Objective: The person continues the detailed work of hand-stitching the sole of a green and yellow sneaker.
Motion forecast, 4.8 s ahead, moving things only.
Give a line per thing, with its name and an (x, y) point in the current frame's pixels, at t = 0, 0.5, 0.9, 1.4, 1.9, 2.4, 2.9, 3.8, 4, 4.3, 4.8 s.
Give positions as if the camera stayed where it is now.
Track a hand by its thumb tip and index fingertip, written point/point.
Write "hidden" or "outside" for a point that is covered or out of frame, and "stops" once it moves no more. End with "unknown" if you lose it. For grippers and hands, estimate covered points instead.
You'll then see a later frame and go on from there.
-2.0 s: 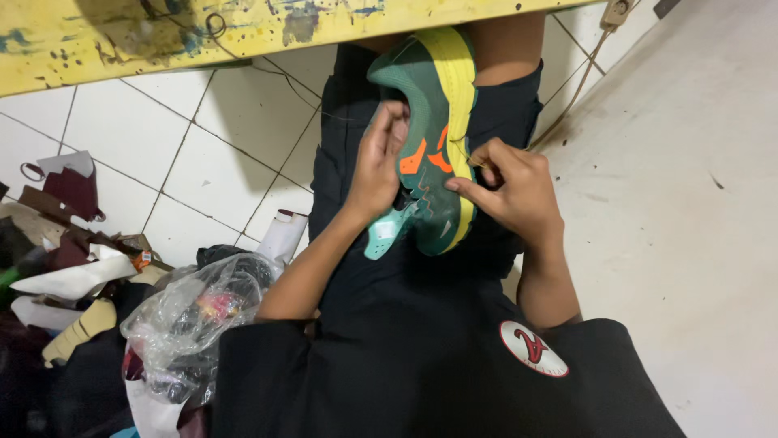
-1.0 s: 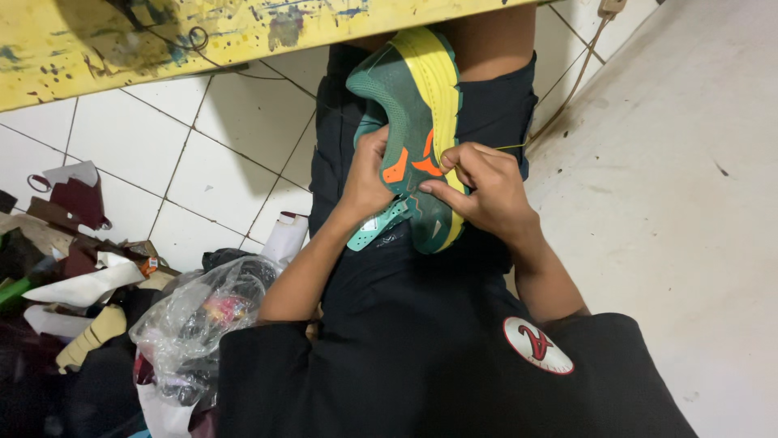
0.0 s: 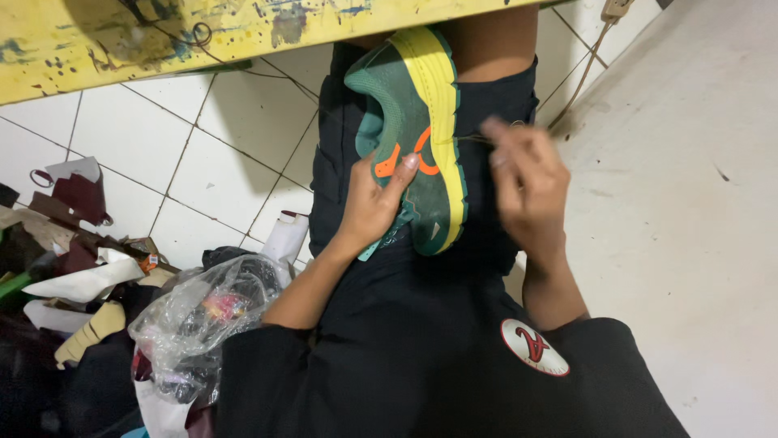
green and yellow sneaker: (416, 136) (408, 138) (409, 136) (413, 138) (420, 138) (432, 139) stops
stitching awl: (498, 156) (477, 179) (478, 175) (474, 166) (470, 146) hidden hidden (489, 168) (487, 161) (523, 166) hidden
yellow thread: (486, 136) (501, 131) (501, 131) (501, 131) hidden hidden hidden (461, 139) (463, 141) (473, 145) (498, 140)
left hand: (417, 160)/(420, 170) (395, 165)/(397, 189) (399, 161)/(395, 190) (404, 164)/(401, 193) (387, 162)/(412, 142) (416, 156)/(417, 155) (455, 157)/(448, 139) (452, 154)/(436, 153) (453, 155)/(432, 157) (453, 151)/(427, 154) (452, 159)/(438, 156)
right hand: (500, 149)/(487, 125) (449, 164)/(433, 154) (455, 163)/(435, 152) (455, 160)/(439, 155) (440, 153)/(453, 149) (467, 148)/(466, 152) (466, 145)/(469, 152) (481, 146)/(478, 146) (482, 135)/(482, 137) (485, 175)/(479, 157) (457, 135)/(455, 129)

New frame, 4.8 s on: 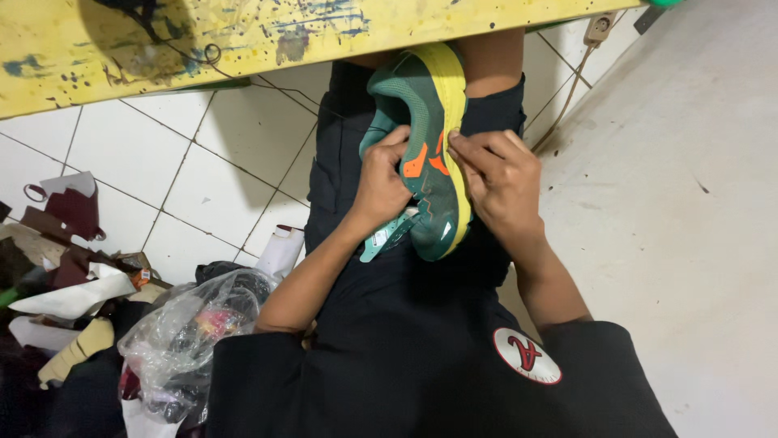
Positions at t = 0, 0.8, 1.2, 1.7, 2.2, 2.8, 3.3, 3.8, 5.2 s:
stitching awl: hidden hidden hidden (522, 170) hidden hidden (499, 175) (488, 198) (471, 179)
yellow thread: (487, 153) (505, 152) (455, 152) (478, 150) (516, 156) (502, 160) (465, 157) (494, 102) (494, 102)
left hand: (445, 170)/(432, 167) (388, 140)/(396, 129) (380, 125)/(398, 105) (389, 137)/(400, 119) (441, 182)/(431, 148) (436, 174)/(428, 166) (419, 153)/(433, 145) (407, 178)/(418, 176) (418, 186)/(421, 182)
right hand: (449, 147)/(447, 141) (614, 163)/(605, 169) (473, 157)/(477, 113) (500, 152)/(502, 114) (426, 201)/(445, 144) (427, 189)/(472, 208) (458, 175)/(475, 162) (455, 184)/(446, 169) (450, 175)/(439, 167)

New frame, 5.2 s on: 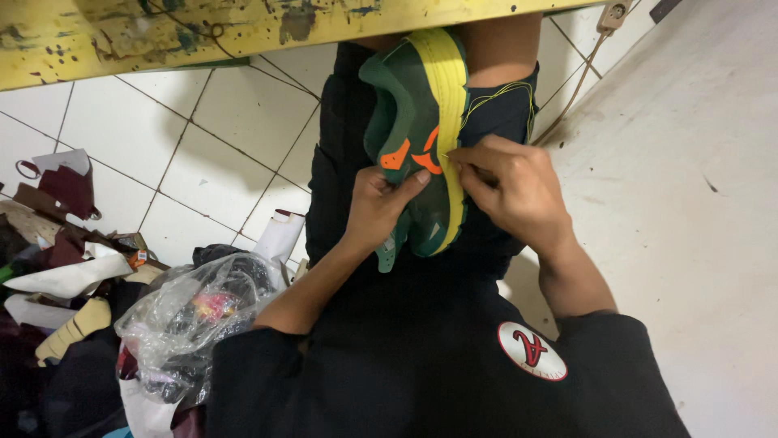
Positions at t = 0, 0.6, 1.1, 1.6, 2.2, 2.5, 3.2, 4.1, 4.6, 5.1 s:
green and yellow sneaker: (421, 140) (432, 143) (435, 142) (435, 142) (437, 142) (436, 141) (435, 140) (424, 145) (432, 140) (433, 139)
stitching awl: (481, 173) (485, 153) hidden hidden (490, 174) (490, 177) hidden (635, 187) (500, 172) (489, 178)
yellow thread: (506, 91) (506, 91) (506, 91) (506, 91) (506, 91) (506, 91) (513, 89) (513, 146) (545, 153) (542, 157)
left hand: (425, 177)/(428, 173) (388, 153)/(406, 143) (402, 143)/(399, 147) (441, 165)/(435, 163) (425, 147)/(411, 171) (441, 164)/(434, 165) (447, 164)/(442, 151) (419, 137)/(420, 123) (445, 174)/(443, 152) (440, 161)/(436, 132)
right hand: (460, 167)/(449, 159) (463, 159)/(465, 155) (470, 155)/(468, 158) (461, 158)/(473, 162) (501, 153)/(484, 162) (476, 159)/(471, 161) (474, 147)/(467, 141) (685, 129)/(679, 146) (482, 164)/(473, 147) (443, 188)/(472, 156)

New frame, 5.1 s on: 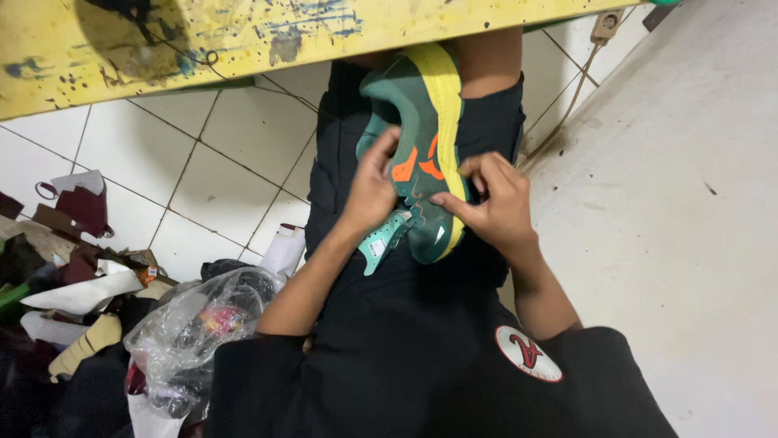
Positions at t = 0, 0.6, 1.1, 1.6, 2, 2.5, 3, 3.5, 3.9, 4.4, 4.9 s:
stitching awl: (477, 186) (500, 183) (518, 180) (485, 194) (477, 189) (478, 187) (469, 172) (471, 166) (464, 167) (469, 167) (474, 167)
yellow thread: (525, 164) (512, 167) (497, 136) (487, 131) stops
left hand: (427, 171)/(423, 143) (428, 177)/(420, 174) (405, 164)/(432, 141) (408, 177)/(412, 202) (403, 180)/(405, 200) (405, 181)/(406, 202) (422, 177)/(415, 207) (383, 177)/(412, 165) (397, 158)/(402, 158) (431, 181)/(430, 174) (442, 174)/(436, 161)
right hand: (432, 197)/(460, 165) (429, 189)/(476, 204) (562, 131)/(565, 138) (456, 182)/(446, 174) (450, 179)/(438, 176) (452, 178)/(438, 171) (446, 171)/(449, 173) (460, 169)/(460, 172) (457, 170)/(458, 175) (457, 174)/(458, 175) (470, 163)/(487, 170)

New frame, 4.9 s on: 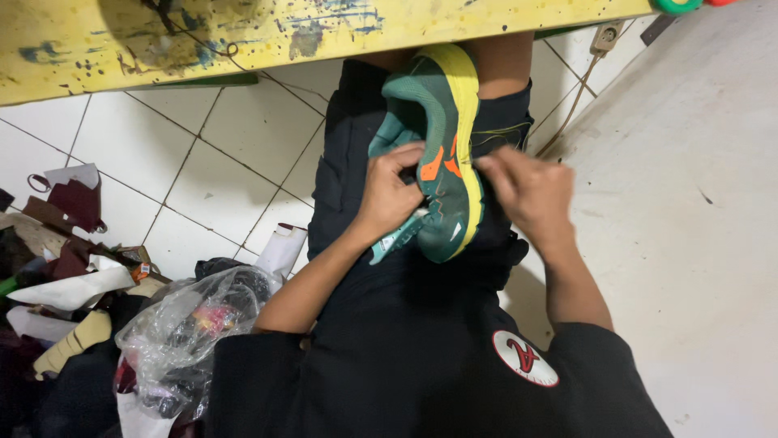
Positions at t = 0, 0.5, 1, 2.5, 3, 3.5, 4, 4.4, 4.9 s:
stitching awl: (484, 168) (524, 186) (521, 178) hidden (510, 201) (494, 187) (491, 184) (528, 187) (496, 191)
yellow thread: (498, 131) (498, 131) (501, 132) (498, 162) (481, 189) (532, 167) (483, 177) (501, 152) (496, 146)
left hand: (454, 173)/(447, 161) (447, 175)/(438, 177) (429, 153)/(429, 165) (426, 140)/(437, 130) (439, 184)/(441, 169) (461, 183)/(451, 170) (459, 179)/(452, 173) (445, 190)/(428, 213) (425, 186)/(436, 198)
right hand: (480, 163)/(496, 171) (481, 179)/(493, 160) (474, 177)/(474, 169) (623, 161)/(624, 119) (463, 206)/(487, 210) (450, 189)/(478, 177) (451, 189)/(475, 173) (515, 173)/(504, 154) (472, 179)/(460, 172)

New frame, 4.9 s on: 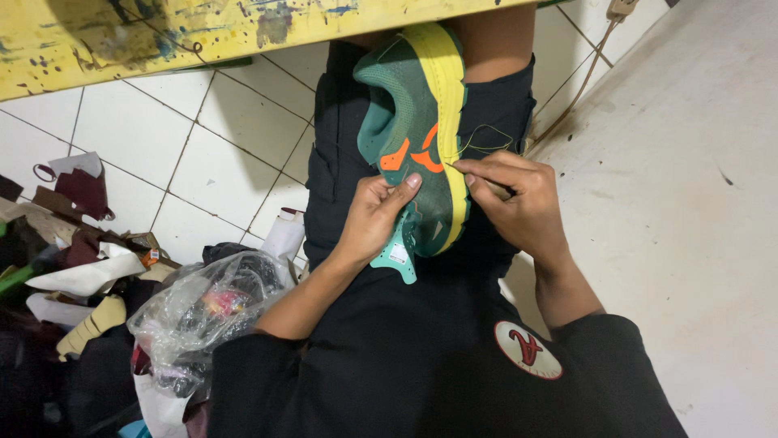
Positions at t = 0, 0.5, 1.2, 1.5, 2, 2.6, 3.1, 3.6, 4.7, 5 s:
green and yellow sneaker: (419, 137) (423, 135) (423, 135) (429, 137) (431, 139) (428, 139) (432, 140) (432, 140) (442, 138) (428, 137)
stitching awl: (491, 184) (496, 180) (483, 156) (484, 153) (468, 160) hidden hidden (473, 162) (522, 147) (497, 189)
left hand: (417, 177)/(429, 189) (415, 181)/(425, 193) (431, 177)/(421, 209) (412, 180)/(414, 198) (401, 167)/(417, 176) (443, 159)/(437, 154) (435, 167)/(441, 150) (419, 173)/(423, 170) (447, 163)/(432, 165) (438, 179)/(426, 180)
right hand: (465, 171)/(452, 164) (473, 170)/(458, 161) (464, 160)/(468, 165) (463, 165)/(468, 165) (469, 159)/(467, 169) (463, 163)/(462, 162) (463, 161)/(468, 163) (465, 160)/(461, 160) (525, 149)/(524, 141) (483, 182)/(477, 192)

